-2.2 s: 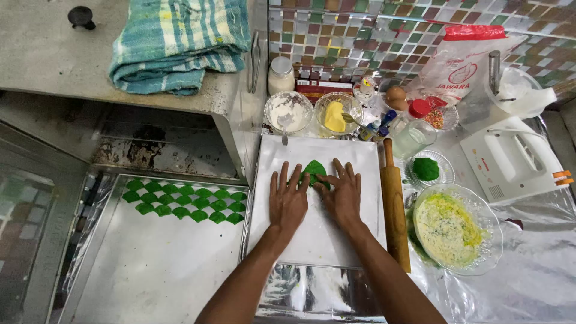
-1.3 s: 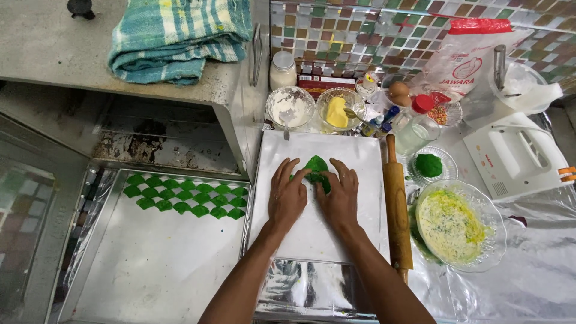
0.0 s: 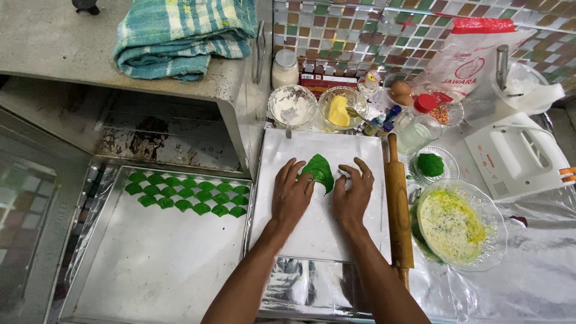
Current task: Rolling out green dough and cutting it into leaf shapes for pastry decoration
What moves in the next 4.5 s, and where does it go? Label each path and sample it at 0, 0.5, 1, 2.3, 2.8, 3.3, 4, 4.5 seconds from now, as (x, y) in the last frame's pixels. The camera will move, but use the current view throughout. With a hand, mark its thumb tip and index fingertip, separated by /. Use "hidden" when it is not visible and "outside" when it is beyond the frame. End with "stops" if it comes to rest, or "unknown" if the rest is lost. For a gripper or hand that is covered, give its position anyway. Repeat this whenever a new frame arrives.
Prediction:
left hand: (312, 180)/(310, 178) (312, 179)/(310, 178) (310, 176)/(306, 176) (302, 174)/(301, 172) (312, 181)/(313, 176) (309, 176)/(310, 173) (312, 181)/(314, 171) (301, 179)/(299, 172)
right hand: (344, 178)/(341, 168) (344, 177)/(339, 170) (340, 177)/(336, 170) (317, 175)/(318, 173) (320, 175)/(321, 173) (323, 181)/(318, 169) (317, 180)/(320, 175) (318, 178)/(321, 173)

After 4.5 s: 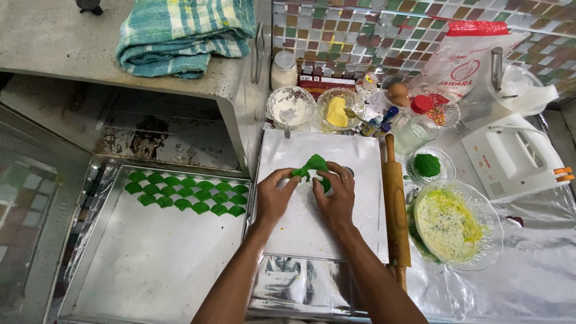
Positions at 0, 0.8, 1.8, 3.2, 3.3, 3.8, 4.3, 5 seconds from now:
green dough leaf cutout: (300, 173) (146, 195) (128, 198) stops
left hand: (298, 179)/(297, 172) (135, 195)/(135, 193) (104, 206)/(117, 199) (129, 200)/(122, 202) (127, 202)/(125, 198) (224, 180)/(227, 168) (273, 185)/(255, 168) (302, 173)/(304, 161)
right hand: (315, 178)/(318, 173) (315, 178)/(317, 174) (314, 180)/(316, 174) (319, 177)/(319, 171) (324, 178)/(323, 170) (322, 178)/(325, 168) (327, 178)/(330, 166) (338, 179)/(341, 162)

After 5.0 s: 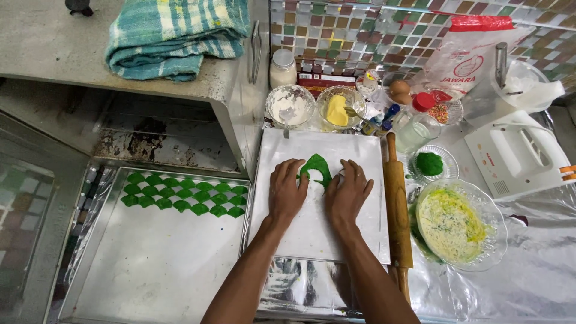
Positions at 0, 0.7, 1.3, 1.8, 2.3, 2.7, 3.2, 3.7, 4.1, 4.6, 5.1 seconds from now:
small metal leaf cutter: hidden (350, 174) (336, 164) (320, 163) stops
right hand: (339, 178)/(342, 162) (345, 181)/(355, 169) (332, 174)/(336, 157) (317, 168)/(319, 156) (319, 170)/(325, 157) stops

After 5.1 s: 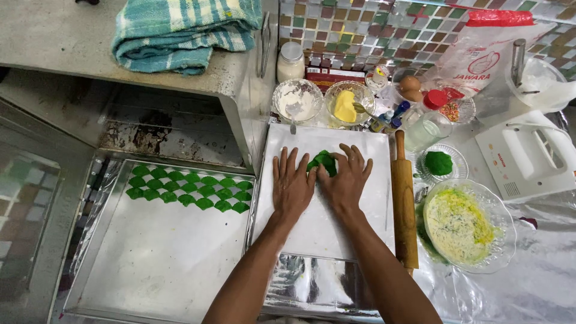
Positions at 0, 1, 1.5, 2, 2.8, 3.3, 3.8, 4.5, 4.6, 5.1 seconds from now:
small metal leaf cutter: (327, 161) (343, 150) hidden hidden (373, 154) (367, 153) stops
green dough leaf cutout: hidden hidden (316, 166) (316, 166) (301, 164) (266, 192) (221, 205) (238, 218) stops
left hand: (315, 167)/(307, 154) (315, 168)/(308, 156) (305, 169)/(308, 154) (307, 172)/(312, 159) (301, 168)/(301, 160) (264, 198)/(264, 189) (216, 214)/(215, 206) (234, 222)/(235, 217) stops
right hand: (323, 166)/(331, 158) (342, 155)/(348, 147) (315, 174)/(325, 161) (317, 173)/(320, 168) (376, 160)/(386, 152) (369, 159)/(375, 151) stops

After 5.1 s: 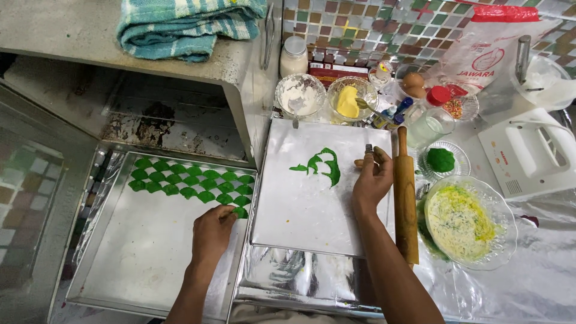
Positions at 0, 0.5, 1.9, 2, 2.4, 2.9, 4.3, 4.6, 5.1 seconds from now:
small metal leaf cutter: (369, 149) (368, 149) (348, 154) (349, 155) (352, 156) stops
flat green dough sheet: (325, 163) (325, 163) (325, 163) (325, 163) (325, 163) (334, 163) (325, 162) (323, 159) (309, 150)
green dough ball: (440, 159) (440, 159) (440, 159) (440, 159) (440, 159) (440, 159) (435, 156) (438, 157) (448, 151)
left hand: (234, 215)/(235, 210) (234, 216)/(233, 208) (260, 193)/(260, 186) (278, 196)/(279, 186) (314, 183)/(295, 165) (339, 178)/(329, 150) (316, 164)/(329, 153) (314, 162)/(327, 152) (305, 152)/(315, 144)
right hand: (369, 156)/(376, 149) (369, 156)/(375, 149) (346, 162)/(361, 147) (348, 163)/(362, 148) (350, 162)/(364, 148) (352, 161)/(365, 148) (421, 157)/(432, 149) (426, 161)/(448, 148) (440, 148)/(462, 140)

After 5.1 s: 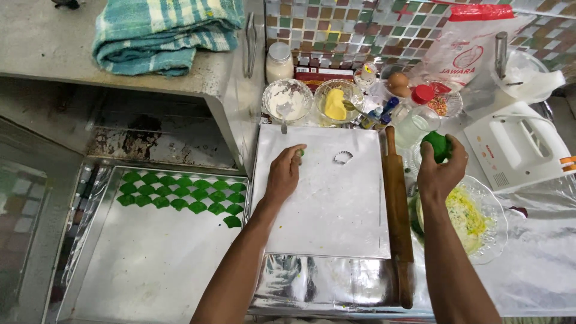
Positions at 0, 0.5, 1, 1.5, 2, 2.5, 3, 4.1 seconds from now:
flat green dough sheet: (300, 153) (293, 164) hidden hidden hidden hidden hidden hidden
green dough ball: (436, 147) (341, 165) (315, 165) (303, 170) (302, 170) (304, 175) (307, 183) (332, 187)
left hand: (296, 155)/(306, 147) (306, 155)/(308, 166) (296, 151)/(304, 155) (311, 161)/(305, 166) (297, 155)/(298, 165) (298, 155)/(297, 166) (300, 156)/(297, 166) (298, 151)/(296, 163)
right hand: (429, 145)/(449, 135) (325, 169)/(333, 158) (302, 165)/(311, 155) (304, 186)/(307, 161) (302, 183)/(304, 173) (304, 189)/(303, 176) (307, 194)/(305, 182) (324, 181)/(323, 169)

